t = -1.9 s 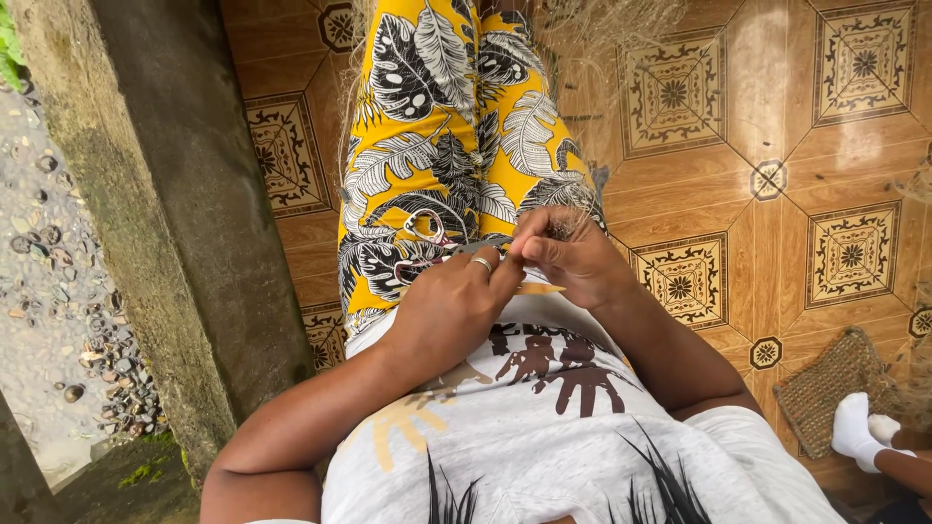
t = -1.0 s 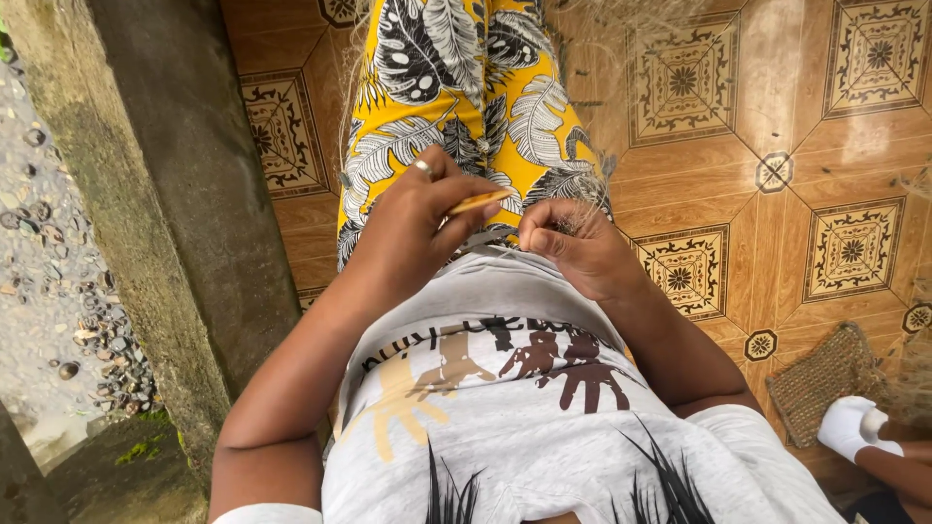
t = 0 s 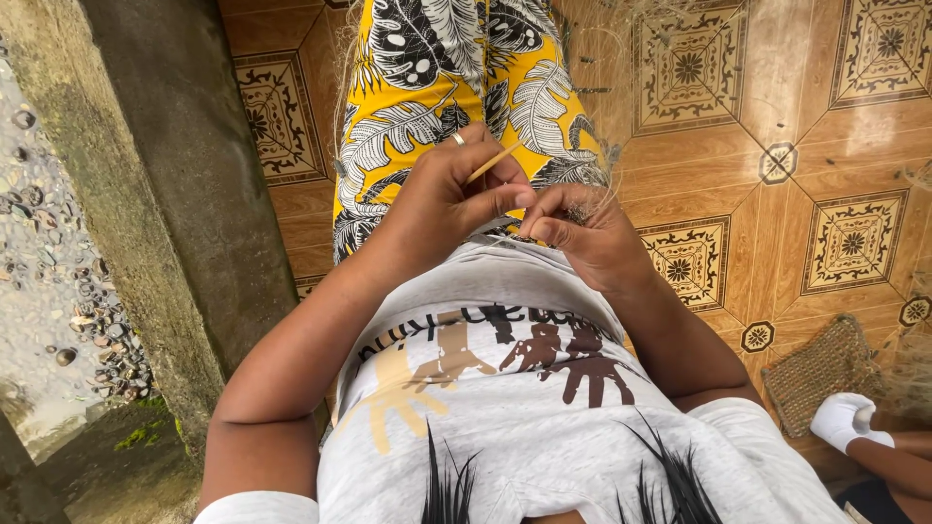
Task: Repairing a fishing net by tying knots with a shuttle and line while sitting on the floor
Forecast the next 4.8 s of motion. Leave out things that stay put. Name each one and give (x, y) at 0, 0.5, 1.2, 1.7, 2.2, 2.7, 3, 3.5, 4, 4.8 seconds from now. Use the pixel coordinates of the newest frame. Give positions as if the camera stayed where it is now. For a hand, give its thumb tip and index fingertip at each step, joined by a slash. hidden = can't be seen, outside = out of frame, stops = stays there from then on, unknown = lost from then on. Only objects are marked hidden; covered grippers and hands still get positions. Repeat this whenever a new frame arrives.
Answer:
orange netting shuttle: (484, 169) (461, 219) (467, 223) (487, 216) (489, 187) (492, 184) (491, 178) (469, 235) (471, 201) (485, 201)
left hand: (532, 196)/(526, 190) (522, 238)/(502, 222) (522, 236)/(504, 221) (514, 212)/(529, 177) (538, 205)/(533, 199) (534, 201)/(526, 202) (536, 193)/(528, 190) (521, 251)/(505, 214) (485, 267)/(468, 179) (525, 229)/(511, 215)

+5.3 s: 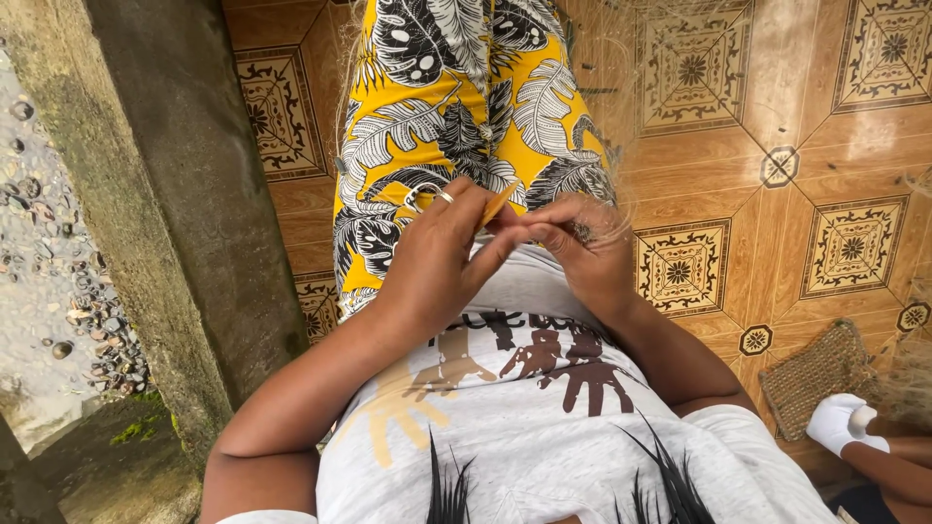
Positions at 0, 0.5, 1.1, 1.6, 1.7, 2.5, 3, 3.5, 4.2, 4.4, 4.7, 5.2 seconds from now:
orange netting shuttle: (492, 208) (483, 206) (491, 218) (521, 247) (517, 244) (523, 162) (521, 158) (517, 154) (504, 158) (493, 151) (491, 152) (489, 134)
translucent fishing net: (606, 178) (606, 181) (604, 175) (605, 177) (606, 175) (609, 170) (610, 171) (611, 170) (612, 167) (609, 165) (610, 164) (613, 158)
left hand: (525, 232)/(511, 224) (521, 236)/(511, 229) (520, 233)/(511, 229) (513, 244)/(518, 235) (513, 248)/(518, 234) (553, 194)/(549, 189) (548, 188)/(538, 191) (542, 186)/(532, 188) (536, 185)/(526, 187) (532, 179)/(521, 181) (531, 177)/(520, 182) (524, 164)/(517, 169)
right hand: (533, 225)/(528, 220) (521, 223)/(517, 223) (524, 226)/(518, 221) (545, 229)/(535, 232) (544, 230)/(533, 237) (546, 230)/(546, 226) (546, 232)/(542, 230) (544, 233)/(540, 231) (544, 231)/(539, 226) (546, 228)/(540, 223) (545, 236)/(541, 227) (569, 221)/(558, 223)

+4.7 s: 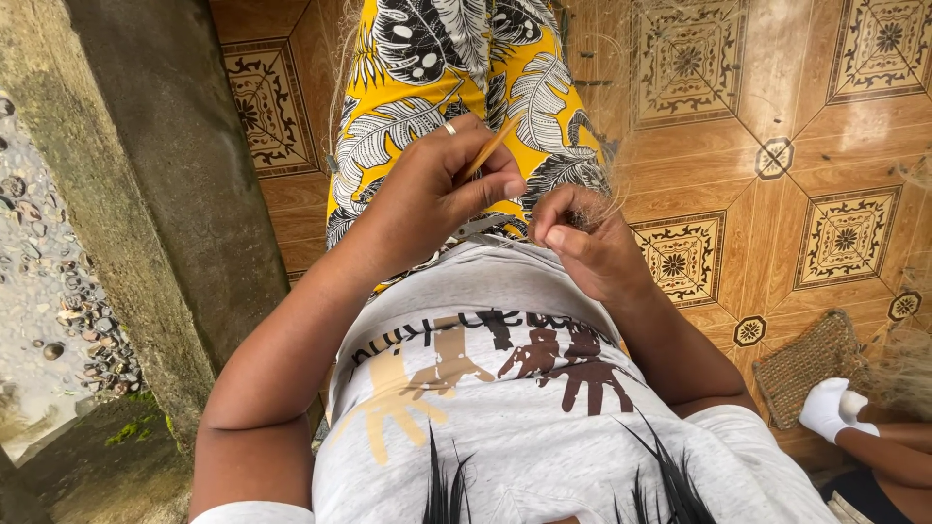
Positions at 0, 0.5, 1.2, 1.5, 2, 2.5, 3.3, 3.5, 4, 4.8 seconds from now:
orange netting shuttle: (485, 153) (483, 134) (368, 302) (409, 313) (420, 305) (425, 308) (438, 246) (459, 225) (444, 225) (522, 222)
translucent fishing net: (606, 163) (609, 157) (603, 161) (601, 160) (604, 162) (599, 168) (597, 169) (595, 171) (598, 170) (621, 144)
left hand: (526, 178)/(515, 183) (519, 165)/(512, 170) (411, 302)/(475, 278) (449, 331)/(450, 345) (445, 299)/(440, 294) (484, 295)/(487, 309) (460, 220)/(467, 183) (489, 222)/(483, 208) (461, 234)/(442, 170) (437, 293)/(440, 252)
right hand: (541, 237)/(537, 228) (565, 222)/(554, 224) (566, 195)/(543, 184) (565, 193)/(532, 184) (577, 185)/(530, 183) (565, 194)/(513, 180) (568, 200)/(512, 169) (563, 214)/(507, 180) (556, 203)/(508, 184) (591, 175)/(585, 166)

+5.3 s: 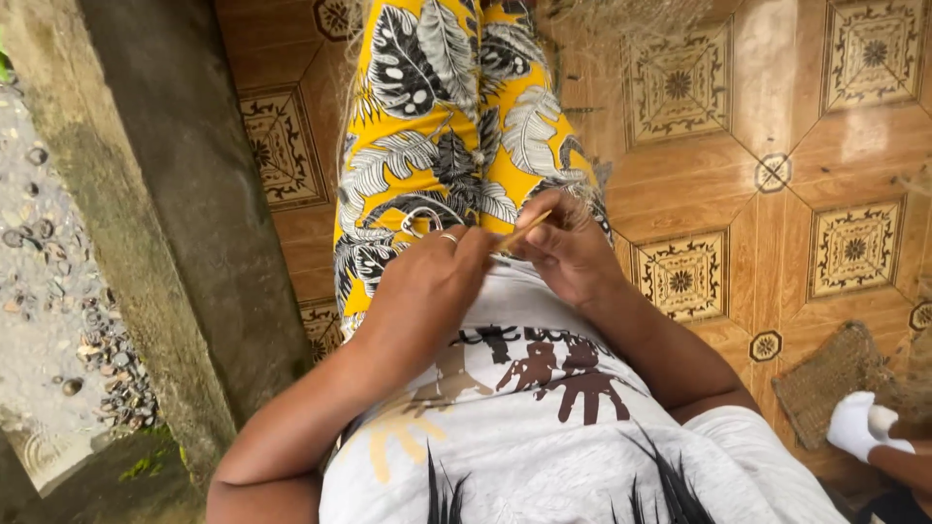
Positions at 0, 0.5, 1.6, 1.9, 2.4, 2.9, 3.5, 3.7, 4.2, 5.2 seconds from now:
orange netting shuttle: (513, 237) (470, 209) (461, 209) (437, 230) (457, 225) (500, 240) (538, 265) (520, 252) (550, 355) (551, 363)
left hand: (491, 274)/(480, 256) (465, 224)/(459, 215) (465, 219)/(460, 204) (443, 233)/(453, 207) (454, 226)/(465, 214) (486, 239)/(476, 233) (536, 258)/(546, 255) (543, 273)/(548, 262) (559, 373)/(575, 386) (559, 361)/(568, 366)
right hand: (528, 229)/(520, 219) (556, 203)/(515, 191) (521, 215)/(516, 205) (515, 226)/(516, 217) (510, 238)/(514, 227) (520, 256)/(524, 242) (524, 255)/(528, 244) (523, 250)/(523, 239) (521, 242)/(516, 231) (549, 228)/(516, 215)

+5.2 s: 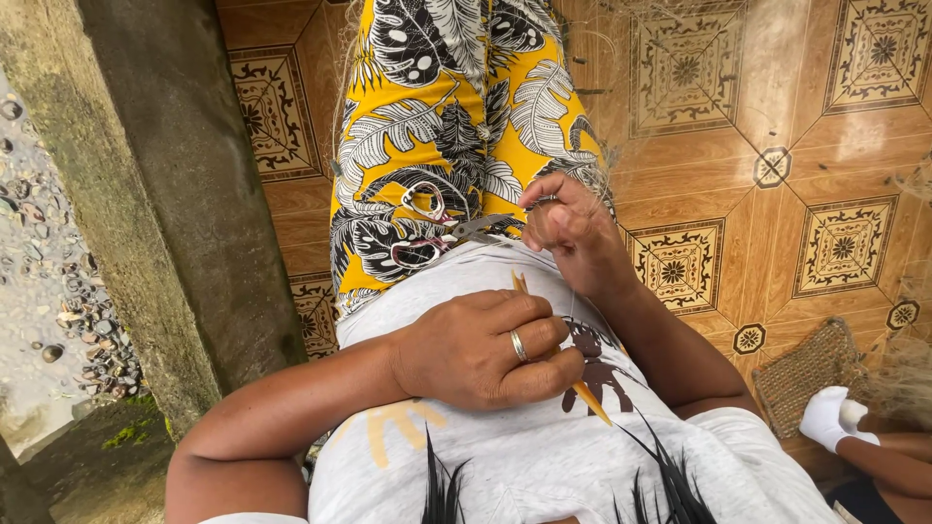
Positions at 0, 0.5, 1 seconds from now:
left hand: (568, 353)/(576, 358) (568, 354)/(572, 350) (569, 350)/(572, 335)

